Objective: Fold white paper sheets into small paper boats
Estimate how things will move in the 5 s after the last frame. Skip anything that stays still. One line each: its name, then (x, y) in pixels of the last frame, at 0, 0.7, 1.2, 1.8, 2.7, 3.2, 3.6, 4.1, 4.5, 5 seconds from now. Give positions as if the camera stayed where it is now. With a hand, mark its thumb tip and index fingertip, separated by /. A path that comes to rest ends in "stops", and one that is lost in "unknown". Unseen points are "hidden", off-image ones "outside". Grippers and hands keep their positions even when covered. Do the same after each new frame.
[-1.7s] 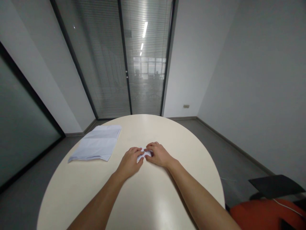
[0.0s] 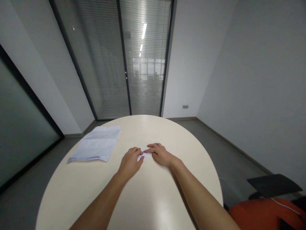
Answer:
left hand: (142, 156)/(143, 155) (142, 156)/(144, 154) (142, 156)/(143, 154) (142, 156)/(143, 154) (140, 155)/(143, 152) (139, 153)/(141, 151) (138, 152)/(139, 150) (138, 151)/(139, 145) (139, 152)/(141, 147) (139, 152)/(143, 152)
right hand: (154, 153)/(144, 151) (148, 156)/(146, 151) (149, 156)/(145, 151) (155, 152)/(145, 151) (150, 152)/(146, 150) (150, 148)/(146, 148) (150, 148)/(147, 146) (151, 144)/(147, 142) (151, 147)/(145, 147) (149, 157)/(143, 155)

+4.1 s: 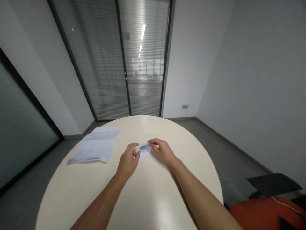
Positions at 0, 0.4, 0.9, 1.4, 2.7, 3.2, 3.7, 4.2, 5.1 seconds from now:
left hand: (138, 151)/(139, 145) (139, 152)/(141, 147) (139, 153)/(142, 152) (139, 155)/(143, 153) (142, 157)/(145, 156) (143, 158)/(143, 158) (143, 159)/(143, 157) stops
right hand: (151, 144)/(147, 143) (151, 147)/(145, 147) (149, 157)/(143, 156) (148, 154)/(144, 151) (148, 157)/(144, 149) (147, 160)/(143, 152) (147, 155)/(144, 152) (147, 161)/(143, 152) (148, 157)/(145, 149)

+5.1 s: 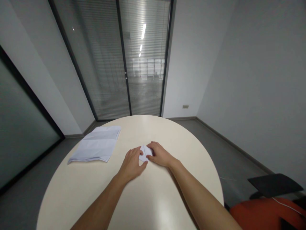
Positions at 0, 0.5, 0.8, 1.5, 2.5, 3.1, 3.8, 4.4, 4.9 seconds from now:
folded white paper boat: (145, 154) (144, 155) (145, 154) (144, 151) (145, 141) (145, 145) (146, 150) (147, 151) (145, 152)
left hand: (145, 161)/(144, 155) (140, 150)/(140, 146) (141, 149)/(142, 148) (137, 147)/(138, 147) (130, 144)/(129, 144) (131, 146)/(129, 142) (139, 151)/(143, 145) (142, 157)/(144, 150) (143, 160)/(145, 150)
right hand: (148, 157)/(145, 149) (146, 150)/(143, 147) (146, 147)/(143, 147) (149, 143)/(148, 144) (161, 135)/(160, 136) (158, 137)/(159, 138) (156, 145)/(155, 142) (157, 144)/(156, 143) (148, 153)/(143, 152)

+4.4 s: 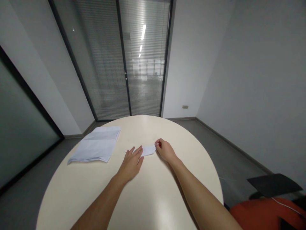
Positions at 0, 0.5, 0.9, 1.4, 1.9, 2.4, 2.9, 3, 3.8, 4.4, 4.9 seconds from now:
right hand: (157, 145)/(156, 144) (148, 153)/(143, 152) (149, 154)/(144, 151) (150, 154)/(147, 152) (152, 153)/(151, 152) (151, 153)/(149, 151) (149, 155)/(148, 150) (149, 156)/(148, 151) (151, 154)/(151, 149) (152, 154)/(153, 149) (152, 150)/(153, 148)

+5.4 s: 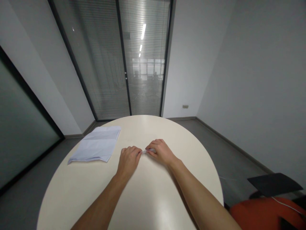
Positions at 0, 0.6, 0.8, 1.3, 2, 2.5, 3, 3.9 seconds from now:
folded white paper boat: (144, 152) (145, 150) (146, 150) (157, 131) (174, 130) stops
left hand: (141, 152)/(142, 154) (138, 152)/(141, 151) (137, 151)/(139, 148) (137, 154)/(134, 142) (138, 155)/(135, 146) (125, 151)/(125, 143) (111, 151)/(109, 150) (110, 151)/(109, 153)
right hand: (147, 151)/(146, 151) (152, 148)/(149, 147) (155, 147)/(150, 146) (168, 138)/(165, 134) (177, 139)/(175, 133) (164, 141)/(162, 137) (156, 148)/(154, 144) (156, 148)/(154, 145)

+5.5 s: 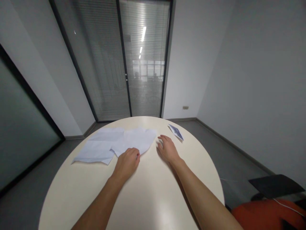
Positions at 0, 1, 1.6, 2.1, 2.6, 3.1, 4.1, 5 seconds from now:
creased white paper sheet: (134, 142) (150, 160) (155, 170) (151, 172) (151, 169) (150, 163) (146, 151) (144, 152)
left hand: (137, 156)/(139, 156) (148, 178)/(148, 158) (145, 164)/(147, 161) (142, 161)/(142, 152) (142, 161)/(141, 151) (148, 168)/(148, 155) (149, 167)/(146, 151) (142, 159)/(140, 149)
right hand: (159, 143)/(157, 138) (150, 153)/(153, 144) (150, 161)/(148, 149) (147, 161)/(147, 148) unknown

